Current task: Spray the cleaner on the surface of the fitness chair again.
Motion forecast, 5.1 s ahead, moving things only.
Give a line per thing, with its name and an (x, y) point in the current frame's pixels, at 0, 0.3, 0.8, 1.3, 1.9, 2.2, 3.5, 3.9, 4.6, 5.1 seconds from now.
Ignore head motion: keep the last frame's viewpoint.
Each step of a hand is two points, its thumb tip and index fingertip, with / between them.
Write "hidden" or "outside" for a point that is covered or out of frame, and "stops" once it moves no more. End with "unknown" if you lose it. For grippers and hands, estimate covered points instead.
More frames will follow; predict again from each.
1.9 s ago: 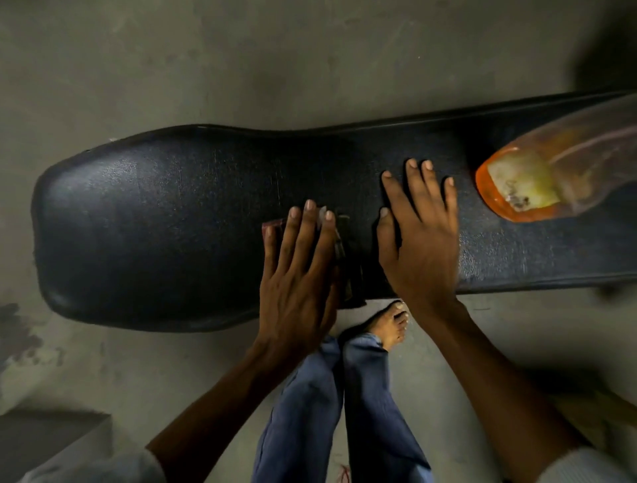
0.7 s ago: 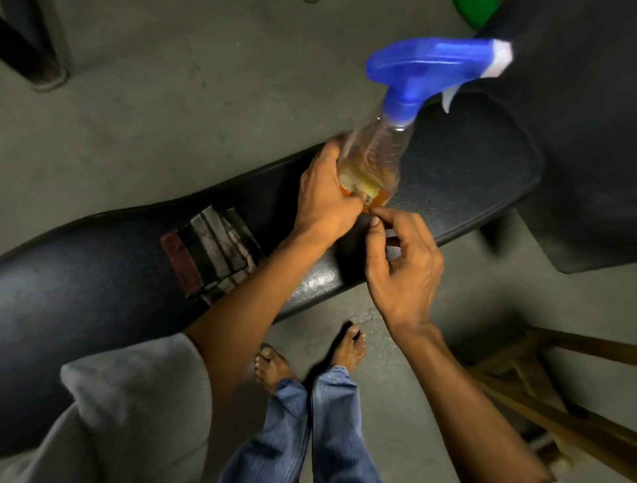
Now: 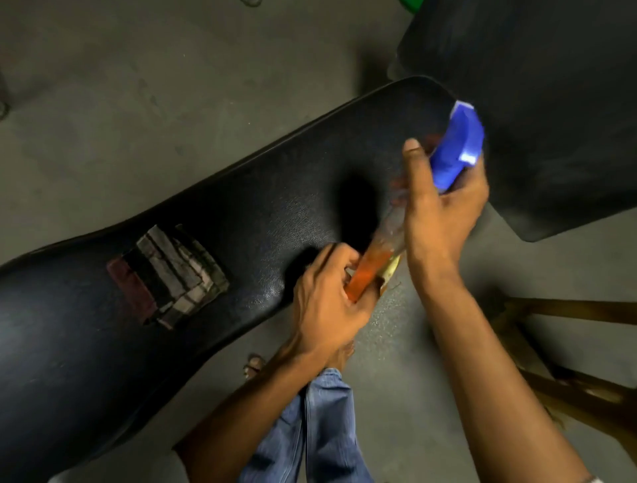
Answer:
spray bottle with blue trigger head: (408, 207) (348, 255) (258, 301) (296, 265) (393, 239) (433, 228) (507, 213) (513, 154) (500, 218) (436, 218)
left hand: (377, 282)/(359, 270) (314, 271)/(303, 245) (282, 280)/(242, 237) (293, 269)/(256, 229) (321, 237)/(293, 209) (343, 226)/(317, 196) (401, 187)/(381, 161) (413, 174)/(389, 145) (408, 176)/(387, 149) (345, 212)/(323, 181)
right hand: (414, 145)/(428, 154) (335, 194)/(354, 227) (248, 234)/(282, 272) (290, 210)/(314, 249) (349, 222)/(371, 254) (396, 210)/(417, 243) (477, 183)/(470, 227) (466, 129)/(462, 174) (482, 179)/(470, 227) (378, 195)/(408, 231)

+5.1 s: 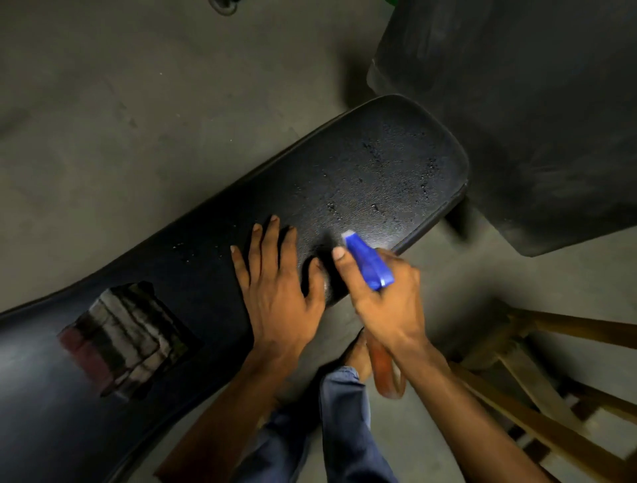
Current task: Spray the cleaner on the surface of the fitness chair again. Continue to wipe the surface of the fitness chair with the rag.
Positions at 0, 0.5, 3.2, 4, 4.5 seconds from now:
striped folded rag: (124, 340) (124, 340) (124, 340) (119, 336) (110, 336)
spray bottle with blue trigger head: (378, 319) (386, 376) (63, 371) outside outside
left hand: (311, 262)/(287, 229) (243, 320)/(212, 289) outside (87, 374)/(73, 357) (50, 347)/(54, 330)
right hand: (340, 250)/(373, 291) (325, 327)/(350, 368) outside (97, 341)/(151, 286) (103, 336)/(100, 319)

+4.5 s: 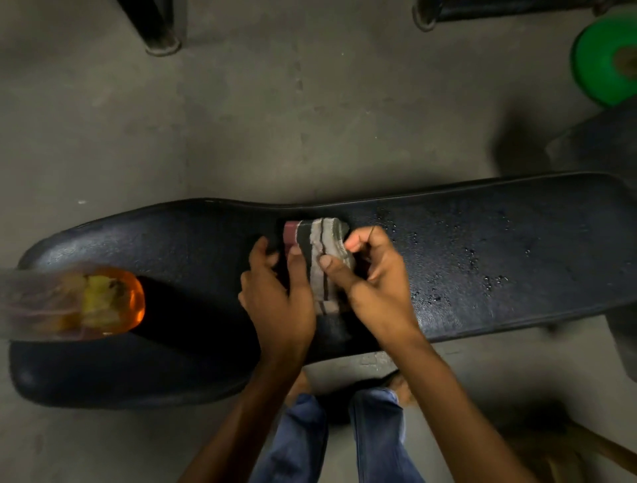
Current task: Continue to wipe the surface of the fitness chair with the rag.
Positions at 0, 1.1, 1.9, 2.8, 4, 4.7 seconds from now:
striped folded rag: (320, 265) (426, 223) (464, 252) (567, 231) outside (606, 265)
left hand: (294, 251)/(273, 236) (355, 242)/(337, 212) (403, 251)/(391, 217) (470, 240)/(459, 207) (542, 221)/(549, 194) (546, 223)/(551, 201)
right hand: (325, 263)/(345, 250) (408, 210)/(421, 175) (436, 237)/(446, 202) (550, 215)/(559, 185) (627, 205)/outside (590, 248)/(614, 225)

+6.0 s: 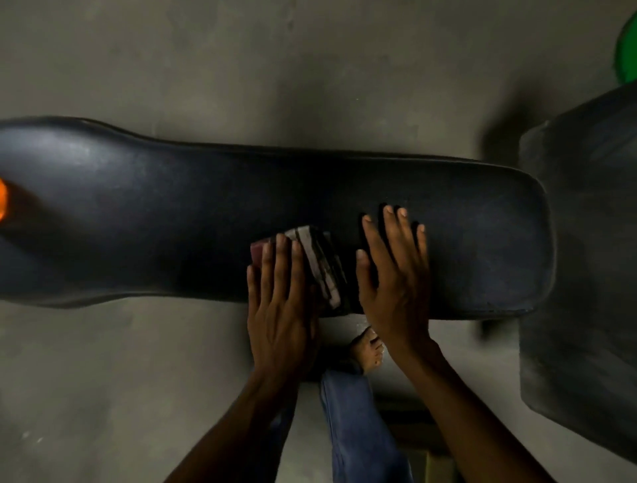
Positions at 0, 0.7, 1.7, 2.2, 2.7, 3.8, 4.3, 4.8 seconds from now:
striped folded rag: (299, 271) (214, 260) (181, 242) (257, 226) (316, 204) (381, 204) (443, 249) (519, 231)
left hand: (306, 289)/(289, 248) (232, 277)/(196, 247) (129, 246)/(102, 212) (186, 222)/(166, 188) (226, 222)/(209, 184) (324, 218)/(314, 178) (380, 217)/(373, 179) (417, 218)/(409, 176)
right hand: (368, 245)/(376, 212) (319, 240)/(319, 209) (151, 242)/(152, 201) (240, 216)/(254, 177) (300, 190)/(316, 155) (358, 181)/(369, 147) (419, 226)/(442, 194) (509, 207)/(533, 176)

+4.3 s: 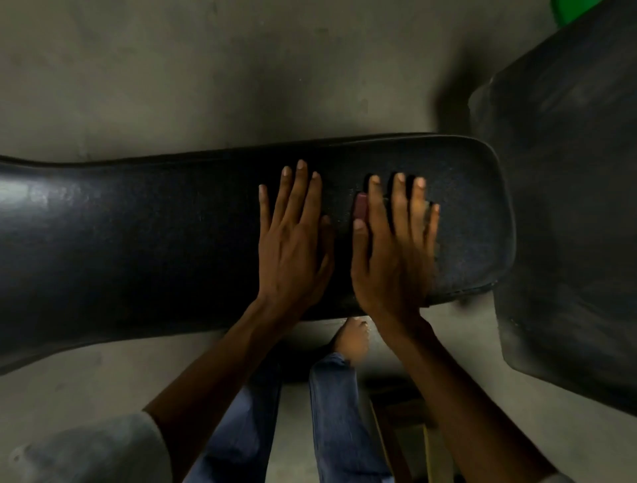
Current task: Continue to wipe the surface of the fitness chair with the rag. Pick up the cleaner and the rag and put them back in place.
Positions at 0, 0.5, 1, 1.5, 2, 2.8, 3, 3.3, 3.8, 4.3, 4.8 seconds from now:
striped folded rag: (395, 237) (470, 204) (382, 236) (221, 229) (44, 245) (21, 254) outside outside outside hidden hidden
left hand: (322, 215)/(309, 173) (363, 208)/(348, 162) (321, 208)/(311, 172) (148, 244)/(116, 207) (11, 279)/outside outside outside outside outside unknown
right hand: (366, 217)/(385, 178) (457, 181)/(476, 142) (351, 211)/(368, 171) (186, 216)/(194, 170) outside (3, 261)/(30, 233) outside outside outside unknown

